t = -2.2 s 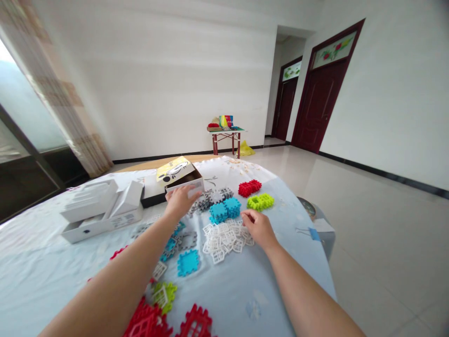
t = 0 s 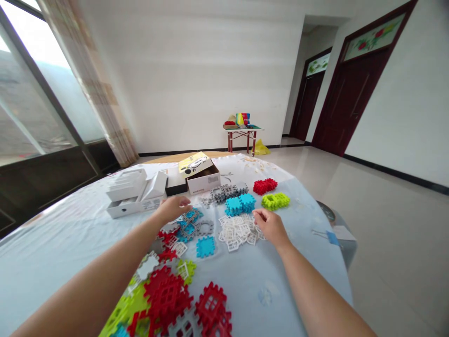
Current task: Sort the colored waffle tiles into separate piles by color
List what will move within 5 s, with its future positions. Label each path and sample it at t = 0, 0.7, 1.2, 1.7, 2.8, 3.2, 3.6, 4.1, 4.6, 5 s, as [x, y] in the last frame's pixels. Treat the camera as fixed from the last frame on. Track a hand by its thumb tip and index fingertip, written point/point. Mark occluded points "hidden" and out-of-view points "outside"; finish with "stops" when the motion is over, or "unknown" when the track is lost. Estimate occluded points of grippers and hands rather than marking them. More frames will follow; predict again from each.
gray waffle tile: [170, 227] [213, 193] [227, 186] [219, 193] hidden hidden hidden hidden hidden hidden
gray waffle tile with large opening: [204, 228] [204, 228] [204, 228] [204, 228] [208, 201] [225, 185] [224, 189] [219, 192] hidden hidden
left hand: [193, 206]/[191, 205] [214, 200]/[214, 185] [228, 192]/[225, 177] [196, 212]/[196, 211] [211, 210]/[211, 193] [225, 190]/[224, 176] [219, 192]/[219, 178] [192, 211]/[191, 209] [194, 233]/[195, 213] [199, 223]/[200, 207]

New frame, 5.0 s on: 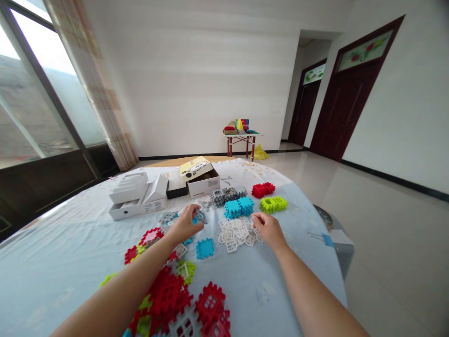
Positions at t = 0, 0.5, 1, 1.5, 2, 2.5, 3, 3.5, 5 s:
gray waffle tile: [199, 216] [197, 220] [234, 186] [236, 188] [221, 195] hidden hidden hidden hidden
blue waffle tile with oval hole: hidden hidden hidden hidden [192, 216] [189, 216] [208, 205] [218, 212] [217, 215]
solid blue waffle tile: [205, 248] [205, 248] [205, 248] [205, 248] [205, 248] [205, 248] [205, 248] [205, 248] [197, 241]
left hand: [200, 224]/[201, 210] [197, 228]/[198, 213] [236, 191]/[231, 181] [239, 186]/[231, 177] [187, 204]/[186, 204] [187, 221]/[186, 219] [203, 205]/[201, 210] [215, 213]/[213, 218] [201, 253]/[199, 236]

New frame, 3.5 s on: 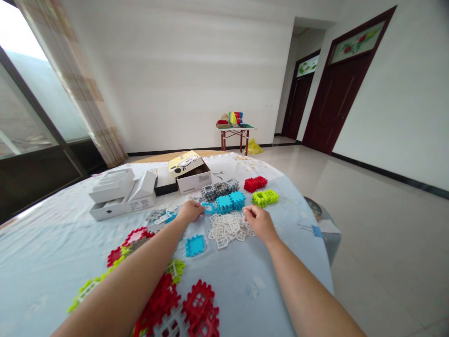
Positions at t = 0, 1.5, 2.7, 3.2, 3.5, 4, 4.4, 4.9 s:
solid blue waffle tile: [195, 245] [186, 239] [207, 209] stops
left hand: [205, 209]/[203, 214] [190, 252]/[188, 234] [185, 214]/[183, 205] [181, 220]/[180, 215] [177, 224]/[173, 221] [180, 214]/[176, 217] [200, 210]/[199, 209] [181, 239]/[177, 236]

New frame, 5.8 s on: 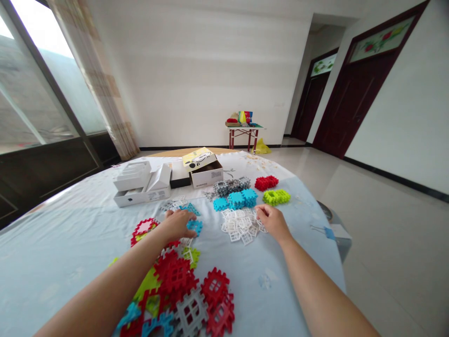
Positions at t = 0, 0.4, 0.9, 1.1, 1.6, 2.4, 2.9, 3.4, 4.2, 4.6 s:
blue waffle tile with window grid: [194, 227] [200, 226] [200, 226] [203, 219] [221, 202] stops
blue waffle tile: [191, 209] [191, 209] [191, 209] [191, 209] [191, 209] [191, 209] [191, 209] [191, 209] [193, 220] [193, 220]
left hand: [197, 235]/[197, 221] [201, 229]/[200, 219] [196, 236]/[201, 219] [200, 226]/[203, 210] [214, 199]/[212, 189] [141, 218]/[141, 218] [146, 218]/[148, 219] [147, 220]/[150, 220] stops
right hand: [258, 210]/[255, 211] [258, 210]/[255, 211] [259, 209]/[256, 210] [259, 208]/[256, 210] [259, 208]/[256, 209] [259, 212]/[256, 214] [257, 212]/[256, 212] [229, 221]/[226, 219] [199, 218]/[198, 210] [193, 228]/[196, 215]

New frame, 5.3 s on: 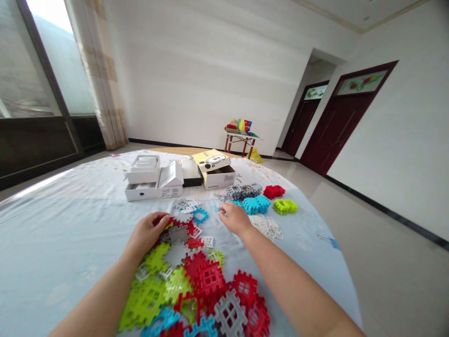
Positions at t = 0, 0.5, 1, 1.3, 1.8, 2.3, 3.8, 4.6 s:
blue waffle tile: [223, 212] [234, 206] hidden hidden hidden hidden hidden hidden
blue waffle tile with round hole: [200, 215] [199, 217] [232, 203] [234, 206] stops
gray waffle tile with window grid: [187, 206] [187, 206] [187, 206] [187, 206] [187, 206] [182, 208] [202, 227] [240, 190]
right hand: [220, 214]/[218, 211] [201, 226]/[201, 224] [233, 209]/[233, 209] [235, 209]/[234, 206] [216, 213]/[212, 211] [185, 201]/[185, 196] [206, 237]/[196, 221] [242, 188]/[247, 182]

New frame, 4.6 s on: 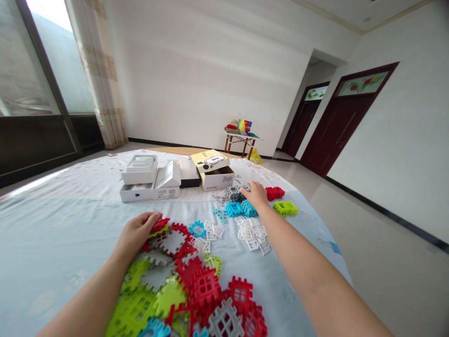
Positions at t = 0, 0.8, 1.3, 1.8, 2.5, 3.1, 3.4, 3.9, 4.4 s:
small white window piece: [217, 231] [216, 232] [231, 226] [250, 222] hidden hidden hidden hidden hidden
small white window piece: hidden hidden [219, 235] [219, 235] [222, 235] [259, 223] [261, 222] [262, 228] hidden
left hand: [163, 215]/[164, 219] [158, 215]/[160, 217] [160, 216]/[161, 216] [160, 215]/[160, 216] [161, 217]/[162, 216] [162, 217]/[162, 217] [162, 217]/[162, 217] [183, 217]/[181, 212] [208, 227]/[212, 221]
right hand: [242, 190]/[248, 183] [218, 236]/[214, 230] [231, 228]/[228, 228] [256, 217]/[252, 213] [220, 243]/[217, 233] [258, 222]/[254, 215] [264, 220]/[258, 216] [280, 215]/[275, 212] [279, 217]/[273, 215]

